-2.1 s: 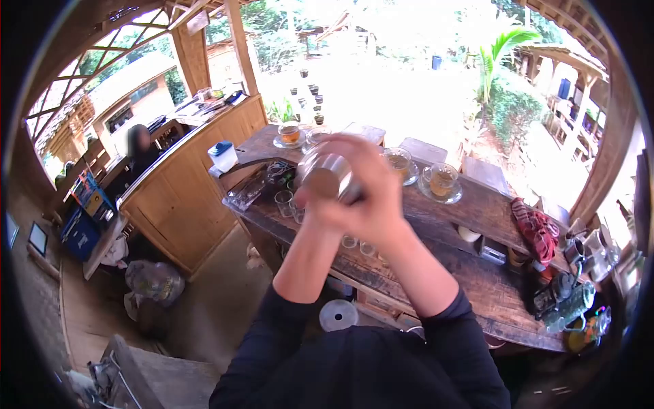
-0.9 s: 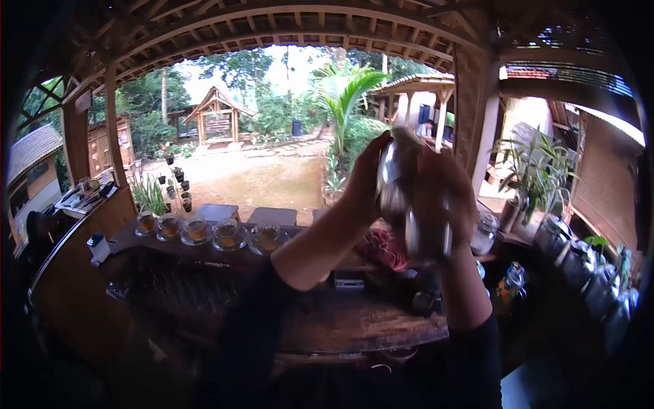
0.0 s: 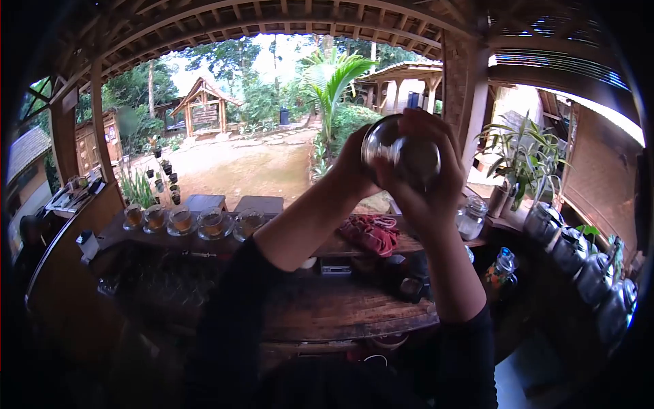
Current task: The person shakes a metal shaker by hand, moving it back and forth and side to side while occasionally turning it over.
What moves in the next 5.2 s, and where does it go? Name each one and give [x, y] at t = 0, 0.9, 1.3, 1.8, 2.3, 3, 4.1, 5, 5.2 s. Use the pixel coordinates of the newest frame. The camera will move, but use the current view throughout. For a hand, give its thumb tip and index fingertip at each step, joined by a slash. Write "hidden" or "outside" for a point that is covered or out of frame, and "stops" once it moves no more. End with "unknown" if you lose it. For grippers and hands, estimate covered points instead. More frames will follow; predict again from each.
stainless steel cocktail shaker: [401, 152] [142, 258] [91, 280] [69, 298] [58, 285] [68, 298] [91, 278] [183, 239] [223, 238]
left hand: [382, 129]/[407, 121] [122, 223]/[149, 202] [70, 256]/[95, 234] [50, 277]/[69, 249] [44, 284]/[54, 252] [51, 274]/[70, 251] [79, 244]/[108, 227] [162, 207]/[191, 196] [196, 200]/[228, 193]
right hand: [386, 167]/[397, 145] [139, 299]/[129, 287] [81, 297]/[73, 277] [72, 326]/[66, 320] [67, 318]/[61, 310] [72, 328]/[64, 320] [81, 309]/[75, 302] [175, 281]/[172, 249] [194, 256]/[200, 225]

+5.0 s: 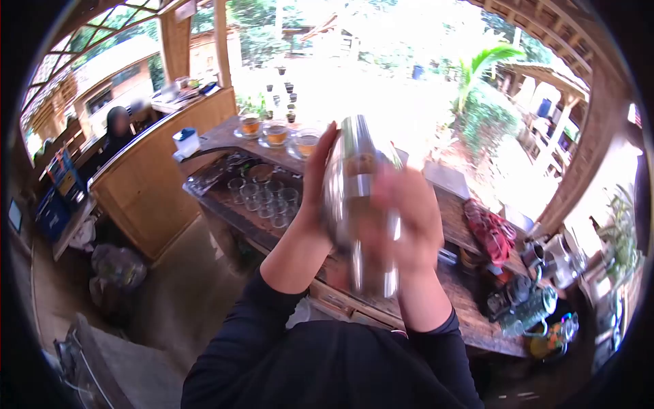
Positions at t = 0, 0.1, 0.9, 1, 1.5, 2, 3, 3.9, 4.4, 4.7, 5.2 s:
stainless steel cocktail shaker: [362, 194] [419, 213] [582, 220] [588, 265] [581, 245] [556, 191] [289, 206] [187, 203] [199, 186] [178, 208] [197, 188]
left hand: [327, 137]/[379, 138] [376, 144]/[421, 151] [570, 170]/[589, 180] [597, 182]/[614, 202] [584, 166]/[606, 187] [543, 155]/[556, 163] [261, 153]/[319, 135] [166, 162]/[201, 145] [193, 177]/[207, 159] [153, 168]/[187, 146] [186, 167]/[208, 155]
right hand: [338, 252]/[364, 217] [399, 239]/[434, 204] [573, 234]/[601, 214] [555, 285]/[586, 271] [555, 264]/[582, 261] [558, 203]/[580, 179] [237, 229]/[250, 238] [177, 215]/[176, 194] [171, 197]/[178, 173] [169, 235]/[167, 207] [180, 212]/[182, 183]

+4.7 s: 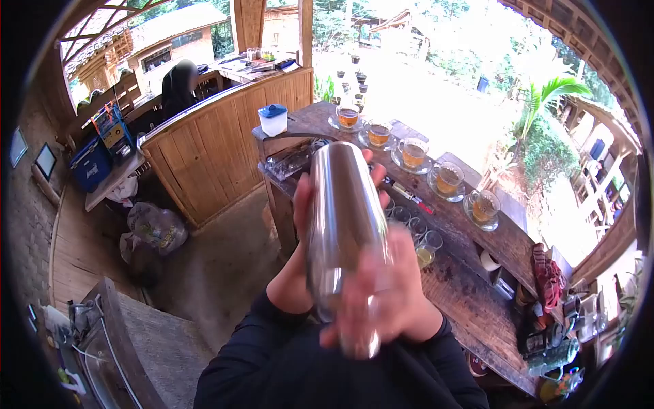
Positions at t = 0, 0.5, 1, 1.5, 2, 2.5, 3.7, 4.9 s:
stainless steel cocktail shaker: [348, 240] [365, 213] [416, 201] [438, 206] [445, 222] [392, 216] [395, 264] [381, 276]
left hand: [299, 171]/[354, 153] [332, 173]/[379, 171] [378, 180]/[403, 175] [412, 163]/[440, 168] [405, 147]/[458, 151] [363, 144]/[419, 149] [316, 187]/[404, 160] [293, 190]/[402, 149]
right hand: [329, 274]/[343, 242] [344, 243]/[363, 211] [416, 214]/[433, 183] [435, 236]/[457, 210] [419, 297]/[431, 308] [368, 260]/[369, 242] [367, 336]/[390, 347] [368, 357]/[361, 376]

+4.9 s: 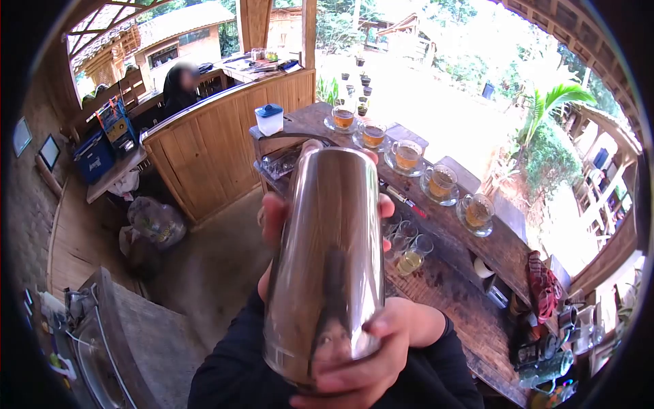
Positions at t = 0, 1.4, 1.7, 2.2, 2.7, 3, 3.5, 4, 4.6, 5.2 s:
stainless steel cocktail shaker: [327, 271] [354, 215] [351, 252] [339, 214] [344, 228] [340, 206] [347, 216] [347, 237] [340, 208] [352, 230]
left hand: [248, 182]/[358, 144] [340, 190]/[367, 185] [313, 171]/[375, 166] [308, 172]/[343, 171] [311, 165]/[355, 166] [317, 161]/[362, 161] [316, 160]/[366, 162] [314, 154]/[381, 151] [325, 161]/[369, 159] [316, 162]/[371, 158]
right hand: [317, 353]/[305, 371] [344, 264]/[362, 229] [326, 320]/[331, 328] [324, 265]/[337, 228] [333, 278]/[336, 248] [330, 251]/[332, 220] [322, 279]/[343, 261] [325, 296]/[321, 273] [334, 256]/[335, 231] [342, 299]/[357, 278]

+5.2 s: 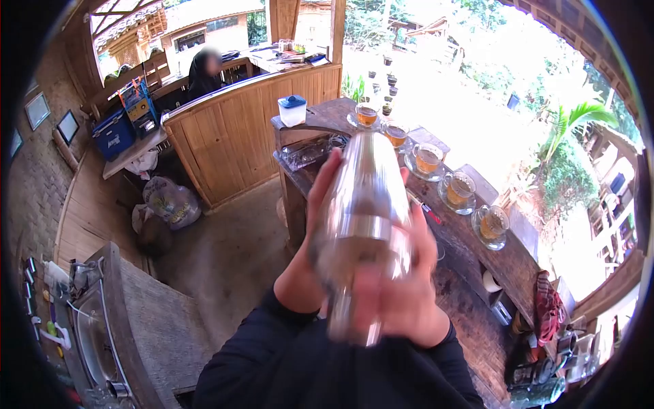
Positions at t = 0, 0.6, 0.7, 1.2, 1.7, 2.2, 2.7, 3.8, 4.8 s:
stainless steel cocktail shaker: [363, 230] [337, 238] [342, 209] [348, 235] [343, 268] [352, 268] [359, 228] [373, 284] [332, 212]
left hand: [334, 158]/[390, 158] [293, 170]/[365, 157] [318, 177]/[354, 169] [323, 172]/[372, 170] [313, 162]/[384, 159] [305, 184]/[394, 165] [338, 161]/[400, 165] [338, 175]/[424, 178] [324, 159]/[373, 162]
right hand: [344, 300]/[362, 281] [325, 315]/[326, 284] [329, 266]/[335, 229] [338, 284]/[340, 264] [328, 320]/[323, 330] [339, 319]/[333, 320] [343, 288]/[348, 260] [347, 320]/[378, 339] [316, 249]/[321, 221]

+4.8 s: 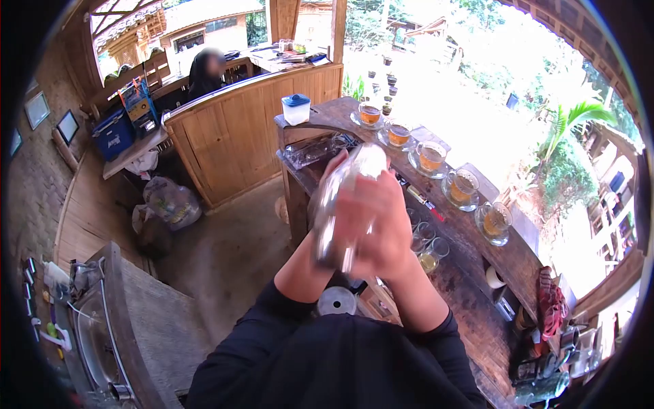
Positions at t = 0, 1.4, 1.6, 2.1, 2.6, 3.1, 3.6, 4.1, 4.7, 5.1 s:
stainless steel cocktail shaker: [347, 204] [400, 215] [408, 232] [382, 216] [355, 197] [365, 214] [362, 235] [397, 264] [434, 243] [474, 287]
left hand: [336, 154]/[385, 157] [355, 171]/[403, 166] [350, 162]/[424, 151] [346, 162]/[405, 157] [346, 179]/[358, 164] [341, 167]/[379, 170] [323, 150]/[396, 156] [357, 169]/[443, 164] [409, 199]/[455, 202] [457, 218]/[508, 237]
right hand: [334, 241]/[342, 211] [380, 255]/[424, 186] [367, 320]/[403, 294] [351, 254]/[365, 222] [333, 226]/[355, 187] [338, 263]/[353, 227] [333, 289]/[351, 271] [354, 342]/[361, 362] [417, 285]/[449, 254] [437, 327]/[477, 304]

